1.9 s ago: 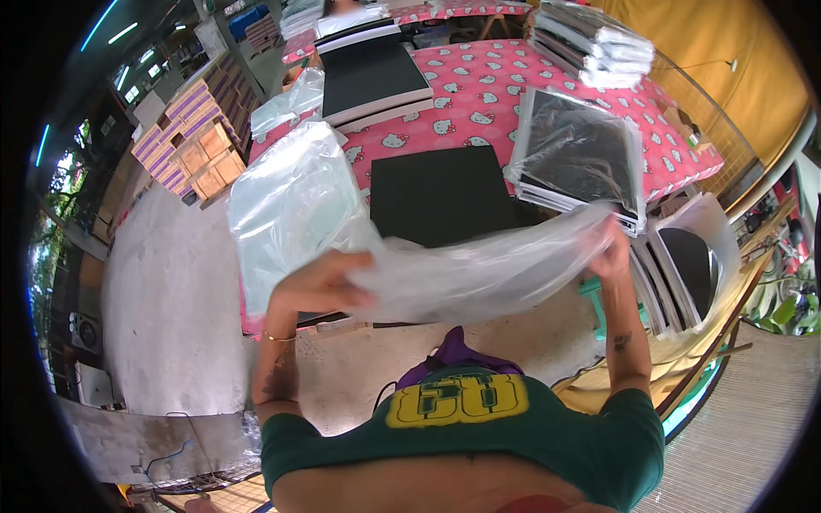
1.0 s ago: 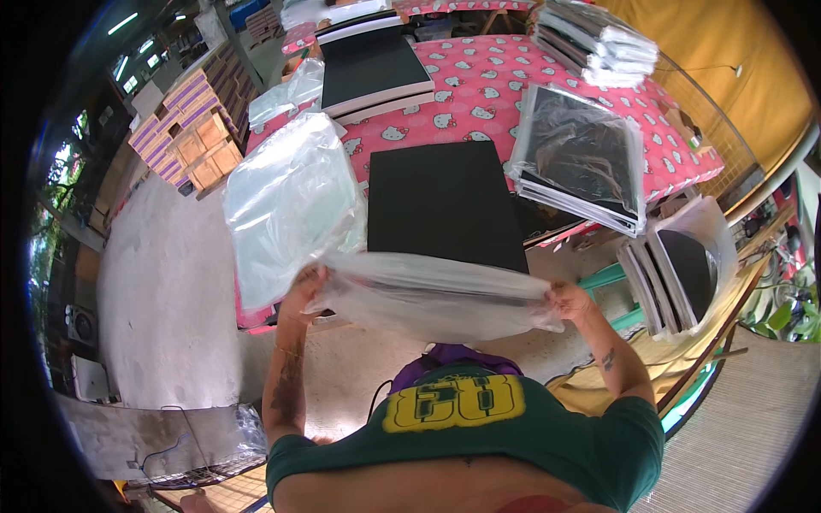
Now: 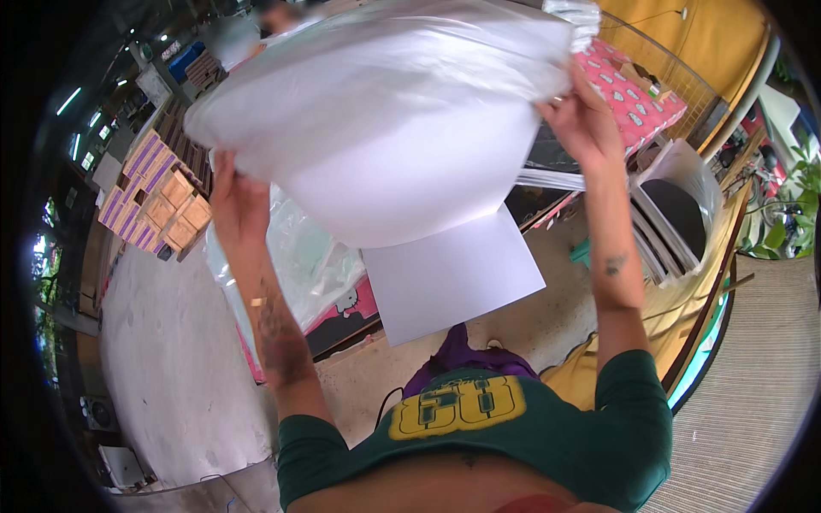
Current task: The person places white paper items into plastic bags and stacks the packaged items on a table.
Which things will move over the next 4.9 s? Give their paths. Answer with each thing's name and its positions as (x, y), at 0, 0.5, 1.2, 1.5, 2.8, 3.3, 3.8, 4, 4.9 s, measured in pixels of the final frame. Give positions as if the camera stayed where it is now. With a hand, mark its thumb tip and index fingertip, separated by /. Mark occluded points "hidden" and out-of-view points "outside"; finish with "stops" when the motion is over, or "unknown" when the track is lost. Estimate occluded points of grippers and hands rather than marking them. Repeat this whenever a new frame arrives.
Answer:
clear plastic bag: (385, 83) (384, 121) (554, 127) (532, 126) (550, 126) stops
black and white paper board: (398, 147) (388, 123) (554, 128) (532, 127) (550, 127) stops
clear plastic bag: hidden hidden hidden (271, 250) (406, 254) (461, 283) (460, 180) (452, 275) (465, 323)
left hand: (225, 163)/(225, 142) (350, 239)/(351, 245) (396, 214)/(394, 210) (298, 291)/(291, 288) (362, 228)/(362, 238) (425, 260)/(412, 209) (363, 260)/(345, 249) (327, 292)/(339, 287) (346, 322)/(364, 315)
right hand: (581, 77)/(561, 58) (500, 207)/(499, 205) (604, 166)/(605, 165) (557, 151)/(563, 147) (475, 223)/(462, 229) (469, 297)/(445, 281) (548, 215)/(548, 183) (558, 240)/(541, 233) (549, 296)/(547, 301)

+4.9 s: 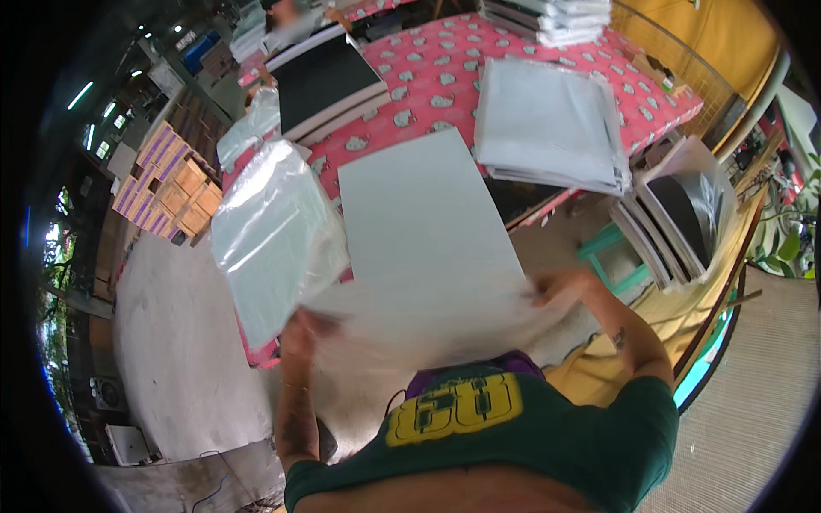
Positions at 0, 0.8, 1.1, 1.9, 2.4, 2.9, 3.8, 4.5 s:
clear plastic bag: (423, 323) (422, 321) (348, 98) (537, 93) (532, 119) (544, 118) stops
black and white paper board: (427, 228) (416, 253) (376, 140) (536, 110) (532, 125) (544, 122) stops
clear plastic bag: hidden hidden hidden hidden hidden (280, 232) (378, 211) (421, 220)
left hand: (316, 314)/(336, 308) (331, 336)/(327, 309) (219, 174)/(220, 154) (464, 136)/(461, 133) (425, 190)/(416, 193) (278, 277)/(277, 282) (171, 275)/(171, 274) (400, 217)/(410, 218)
right hand: (527, 299)/(526, 304) (541, 288)/(535, 261) (532, 72)/(513, 55) (604, 156)/(609, 154) (604, 176)/(609, 176) (599, 159)/(610, 174) (575, 164)/(533, 157) (433, 218)/(432, 213)

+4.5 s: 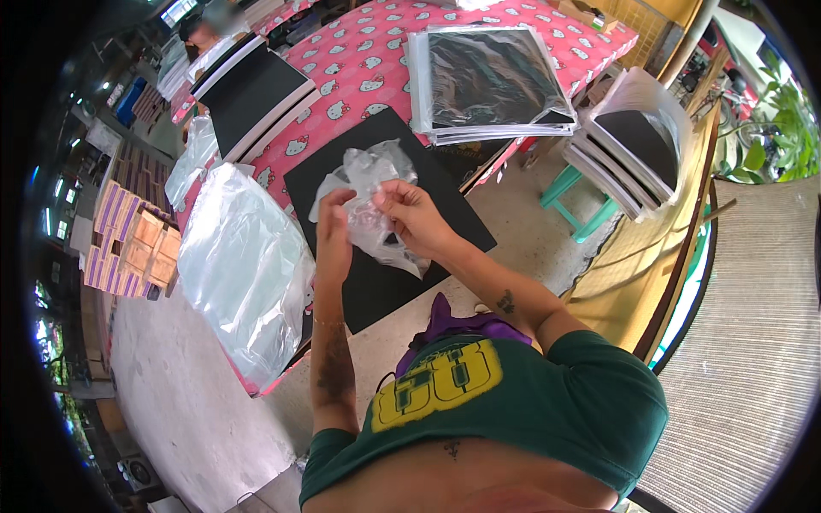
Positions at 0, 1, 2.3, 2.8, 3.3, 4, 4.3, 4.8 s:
clear plastic bag: (372, 203) (336, 236) (411, 241) (386, 282) (433, 302) (323, 196) (288, 96) (384, 76)
black and white paper board: (387, 218) (387, 218) (387, 218) (387, 218) (387, 218) (331, 223) (309, 129) (386, 82)
left hand: (350, 205)/(361, 204) (261, 265)/(266, 263) (366, 338)/(348, 328) (285, 316)/(295, 321) (356, 344)/(351, 328) (169, 303)/(161, 266) (226, 213)/(227, 207) (328, 158)/(326, 157)
right hand: (383, 196)/(380, 192) (391, 200)/(384, 200) (505, 144)/(479, 151) (501, 229)/(492, 239) (511, 253)/(500, 235) (520, 80)/(477, 65) (421, 71)/(408, 71) (488, 116)/(493, 118)

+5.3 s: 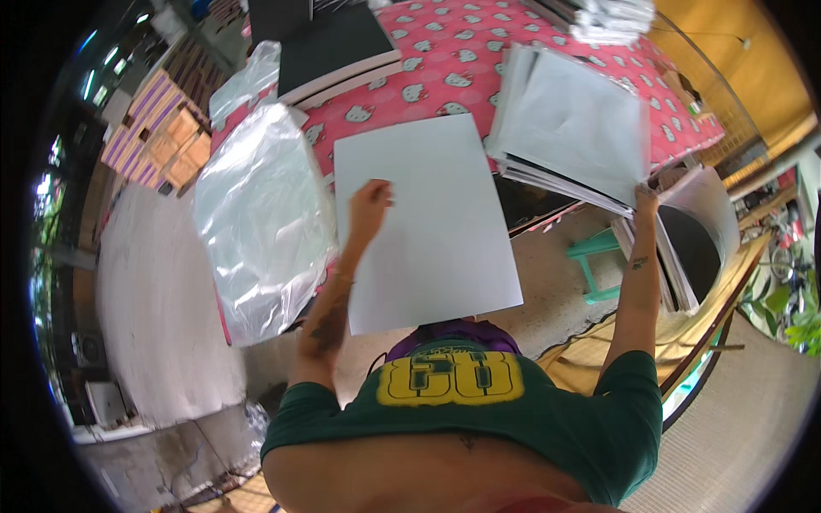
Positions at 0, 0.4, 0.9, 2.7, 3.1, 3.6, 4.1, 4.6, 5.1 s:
clear plastic bag: hidden (268, 222) (328, 222) (383, 231) (397, 239) (404, 265) (348, 273) (352, 285) (392, 307)
left hand: (386, 188)/(389, 186) (280, 248)/(276, 247) (291, 217)/(287, 237) (433, 237)/(428, 231) (416, 226)/(416, 226) (416, 320)/(411, 299) (390, 233)/(385, 225) (381, 237)/(379, 236) (343, 273)/(334, 221)
right hand: (636, 187)/(637, 184) (532, 181)/(527, 170) (418, 208)/(421, 206) (456, 236)/(454, 233) (478, 249)/(478, 248) (431, 178)/(440, 159) (424, 217)/(431, 191) (448, 222)/(452, 233) (441, 287)/(429, 268)

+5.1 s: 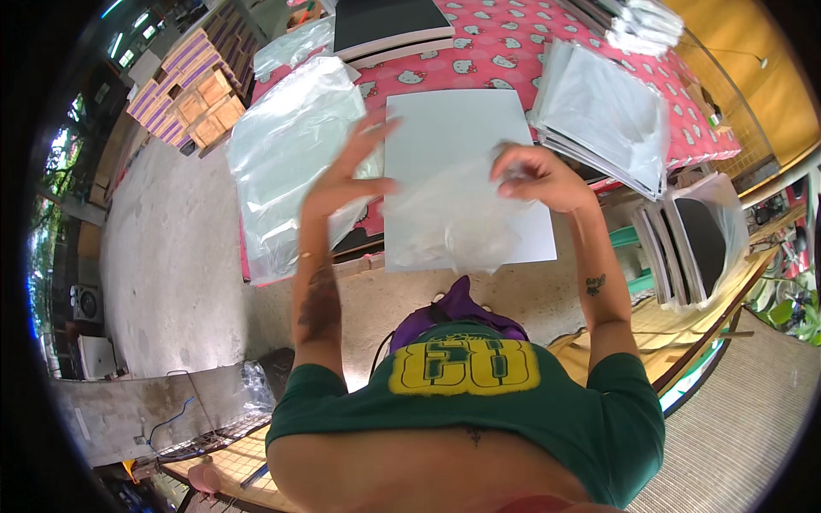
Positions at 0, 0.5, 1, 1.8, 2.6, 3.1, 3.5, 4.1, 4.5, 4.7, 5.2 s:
clear plastic bag: (455, 215) (465, 210) (494, 103) (499, 241) (509, 251) (477, 266) (471, 264) (464, 254) (452, 15) (465, 15) (549, 50)
black and white paper board: (464, 176) (464, 176) (464, 176) (464, 176) (464, 176) (469, 178) (463, 180) (460, 193) (462, 64) (467, 40) (541, 61)
left hand: (404, 186)/(407, 131) (395, 158)/(419, 126) (390, 161)/(388, 110) (372, 180)/(385, 200) (360, 262)/(396, 249) (387, 281)/(384, 259) (394, 288)/(389, 260) (375, 274)/(378, 244) (318, 42)/(320, 33) (352, 91)/(357, 88) (452, 93)/(448, 91)
right hand: (506, 197)/(496, 178) (522, 212)/(516, 198) (589, 158)/(597, 135) (606, 196)/(582, 204) (589, 248)/(571, 238) (556, 281)/(560, 252) (550, 289)/(556, 260) (575, 272)/(578, 255) (632, 58)/(621, 44) (578, 80)/(571, 73) (598, 139)/(602, 138)

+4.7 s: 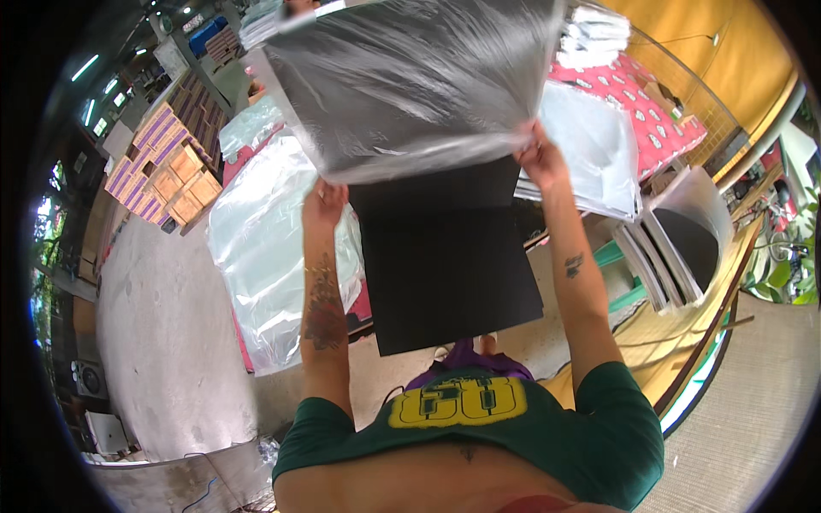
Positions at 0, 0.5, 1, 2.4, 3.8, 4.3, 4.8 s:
clear plastic bag: (410, 87) (501, 103) (564, 142) (537, 161) stops
black and white paper board: (417, 109) (498, 110) (564, 145) (537, 165) stops
clear plastic bag: hidden hidden hidden (330, 269) (436, 257) (395, 269) (395, 260)
left hand: (314, 182)/(319, 177) (411, 164)/(408, 162) (452, 181)/(451, 177) (309, 249)/(307, 256) (397, 238)/(393, 240) (270, 282)/(268, 277) (221, 278)/(223, 283)
right hand: (534, 127)/(525, 122) (562, 178)/(566, 175) (620, 196)/(624, 195) (385, 258)/(377, 264) (477, 239)/(474, 231) (489, 247)/(476, 242) (566, 208)/(550, 202)

